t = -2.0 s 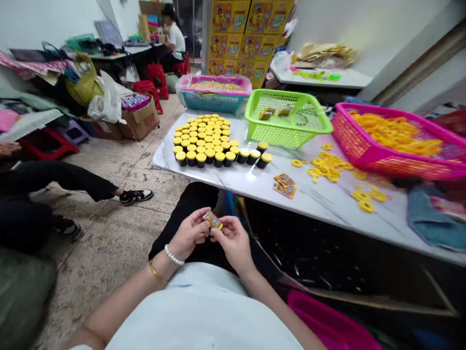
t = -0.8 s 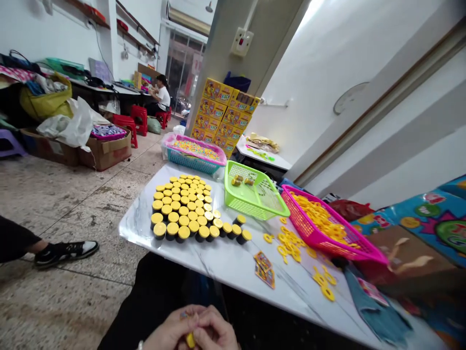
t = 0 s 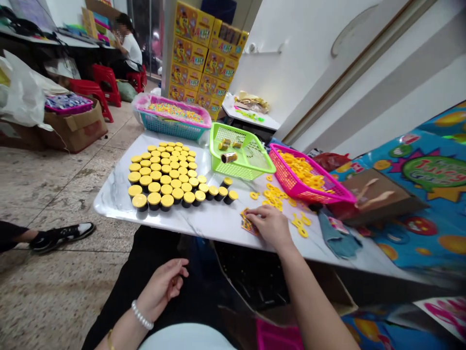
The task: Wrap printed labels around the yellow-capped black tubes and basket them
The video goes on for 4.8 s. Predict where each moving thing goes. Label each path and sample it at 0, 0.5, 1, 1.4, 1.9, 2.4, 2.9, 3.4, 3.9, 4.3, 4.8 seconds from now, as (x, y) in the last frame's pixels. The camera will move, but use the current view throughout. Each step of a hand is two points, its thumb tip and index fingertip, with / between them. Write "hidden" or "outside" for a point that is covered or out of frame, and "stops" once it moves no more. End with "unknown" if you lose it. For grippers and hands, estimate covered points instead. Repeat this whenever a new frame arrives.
printed label sleeve: (248, 222) (247, 217) (234, 225) (186, 254) (182, 262) (178, 288) (177, 277) (174, 276) (167, 283) (177, 290) (174, 283)
left hand: (185, 261)/(188, 263) (189, 258)/(189, 260) (195, 256)/(198, 260) (187, 256)/(184, 267) (181, 264)/(180, 264) (180, 277)/(179, 266) (155, 258)/(155, 259) (167, 280)/(172, 276) (168, 273)/(169, 284) (181, 285)/(181, 289) (177, 279)/(178, 285)
right hand: (248, 206)/(248, 209) (245, 212)/(246, 214) (237, 227)/(234, 225) (195, 262)/(195, 253) (184, 259)/(187, 266) (176, 275)/(177, 278) (172, 268)/(177, 288) (175, 270)/(179, 292) (188, 252)/(191, 260) (213, 179)/(209, 174) (218, 180)/(206, 175)

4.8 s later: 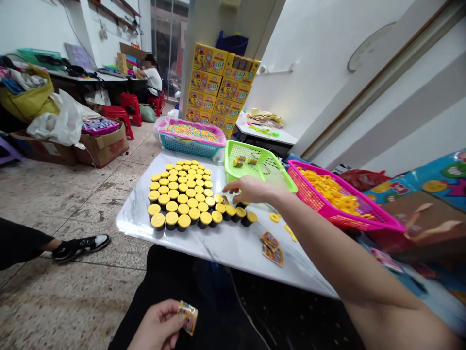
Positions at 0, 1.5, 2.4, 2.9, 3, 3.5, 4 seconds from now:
yellow-capped black tube: (249, 219) (249, 220) (205, 281) (203, 284) (201, 287) (193, 296) (183, 308)
printed label sleeve: (187, 317) (184, 288) (183, 286) (184, 285) (185, 286) (179, 293) (172, 306)
left hand: (192, 312)/(192, 319) (184, 281)/(184, 285) (183, 281)/(183, 283) (184, 281)/(183, 285) (185, 281)/(184, 286) (174, 287)/(177, 291) (177, 312)/(179, 295)
right hand: (235, 201)/(222, 195) (248, 214)/(252, 209) (205, 286)/(205, 273) (203, 290)/(205, 280) (201, 294)/(204, 282) (191, 309)/(194, 291) (183, 323)/(182, 304)

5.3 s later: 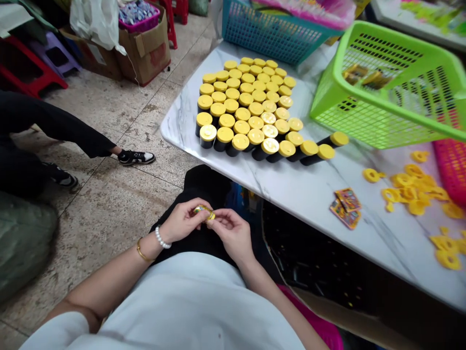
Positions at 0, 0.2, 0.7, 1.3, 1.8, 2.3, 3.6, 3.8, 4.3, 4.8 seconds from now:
yellow-capped black tube: (205, 214) (207, 215) (206, 220) (215, 226) (217, 221) (215, 220) (218, 222) (216, 226) outside (391, 91)
printed label sleeve: (203, 212) (205, 214) (204, 219) (214, 225) (217, 220) (214, 219) (217, 220) (216, 225) outside (390, 90)
left hand: (213, 214)/(212, 214) (213, 213)/(213, 213) (217, 218)/(208, 226) (217, 209)/(213, 227) (218, 205)/(217, 224) (216, 206)/(214, 221) (226, 209)/(217, 220) (230, 206)/(226, 220) (249, 219)/(244, 216) (234, 217)/(229, 221)
right hand: (211, 221)/(215, 217) (213, 221)/(217, 215) (208, 233)/(208, 221) (218, 228)/(216, 223) (221, 228)/(220, 227) (218, 229)/(220, 222) (220, 231)/(217, 230) (223, 237)/(222, 240) outside (357, 194)/(352, 200)

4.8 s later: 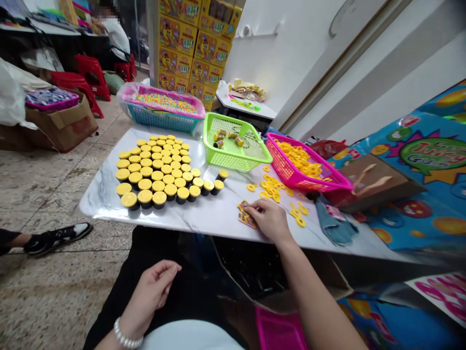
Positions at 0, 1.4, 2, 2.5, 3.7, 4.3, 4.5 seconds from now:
yellow-capped black tube: (221, 177) (221, 177) (221, 177) (221, 177) (177, 261) (169, 268) (166, 274)
printed label sleeve: (245, 208) (169, 271) (158, 273) (166, 283) (165, 264) (162, 267) (159, 270)
left hand: (178, 264)/(180, 269) (145, 271)/(145, 282) (154, 279)/(156, 277) (161, 283)/(164, 284) (157, 265)/(158, 267) (151, 267)/(154, 264) (155, 282)/(158, 256)
right hand: (246, 206)/(247, 210) (164, 263)/(169, 280) (158, 278)/(159, 293) (227, 182)/(219, 175) (177, 267)/(175, 252) (170, 274)/(167, 257) (168, 283)/(164, 263)

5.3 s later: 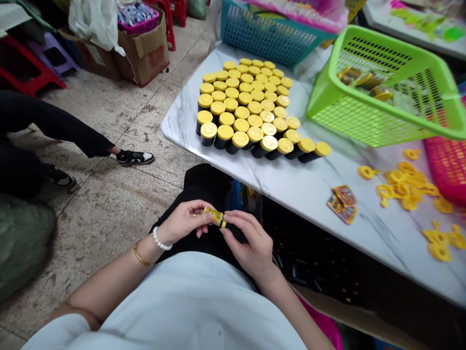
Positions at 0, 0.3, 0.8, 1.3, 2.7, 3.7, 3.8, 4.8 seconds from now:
yellow-capped black tube: (216, 217) (219, 220) (213, 220) (219, 225) (382, 91) stops
printed label sleeve: (213, 215) (217, 220) (212, 219) (218, 225) (382, 90) stops
printed label sleeve: (344, 196) (344, 196) (344, 196) (344, 196) (364, 194) (221, 215) (220, 214) (206, 216)
left hand: (216, 213)/(216, 211) (221, 226)/(223, 213) (219, 221)/(218, 219) (227, 214)/(217, 229) (243, 213)/(235, 218) (210, 209)/(208, 219) (213, 214)/(213, 221) (207, 213)/(203, 219)
right hand: (226, 228)/(222, 219) (228, 230)/(229, 220) (227, 230)/(225, 216) (216, 234)/(220, 224) (366, 185)/(363, 191) (227, 207)/(227, 224) (228, 208)/(226, 224) (232, 208)/(228, 217)

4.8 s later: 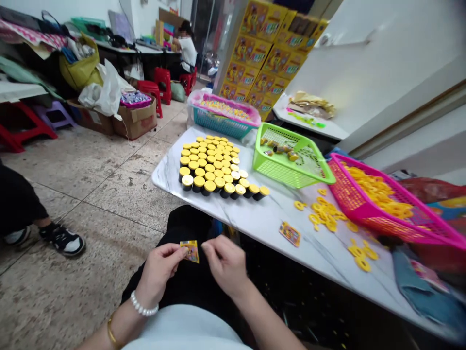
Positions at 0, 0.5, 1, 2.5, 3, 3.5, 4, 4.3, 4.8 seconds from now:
yellow-capped black tube: (262, 193) (272, 204) (220, 259) (214, 262) (212, 266) (196, 277) (198, 270) (200, 261) (197, 262)
printed label sleeve: (189, 251) (188, 258) (201, 262) (198, 264) (199, 265) (193, 279) (196, 273) (199, 264) (196, 264)
left hand: (190, 247)/(186, 256) (187, 258)/(185, 257) (203, 258)/(197, 253) (197, 256)/(195, 253) (197, 260)/(196, 256) (205, 279)/(202, 267) (199, 273)/(198, 264) (200, 258)/(199, 258) (205, 255)/(198, 259)
right hand: (210, 240)/(208, 250) (263, 207)/(265, 197) (220, 264)/(217, 246) (214, 265)/(216, 255) (206, 273)/(214, 261) (200, 286)/(202, 264) (200, 279)/(201, 267) (202, 270)/(203, 255) (199, 265)/(199, 266)

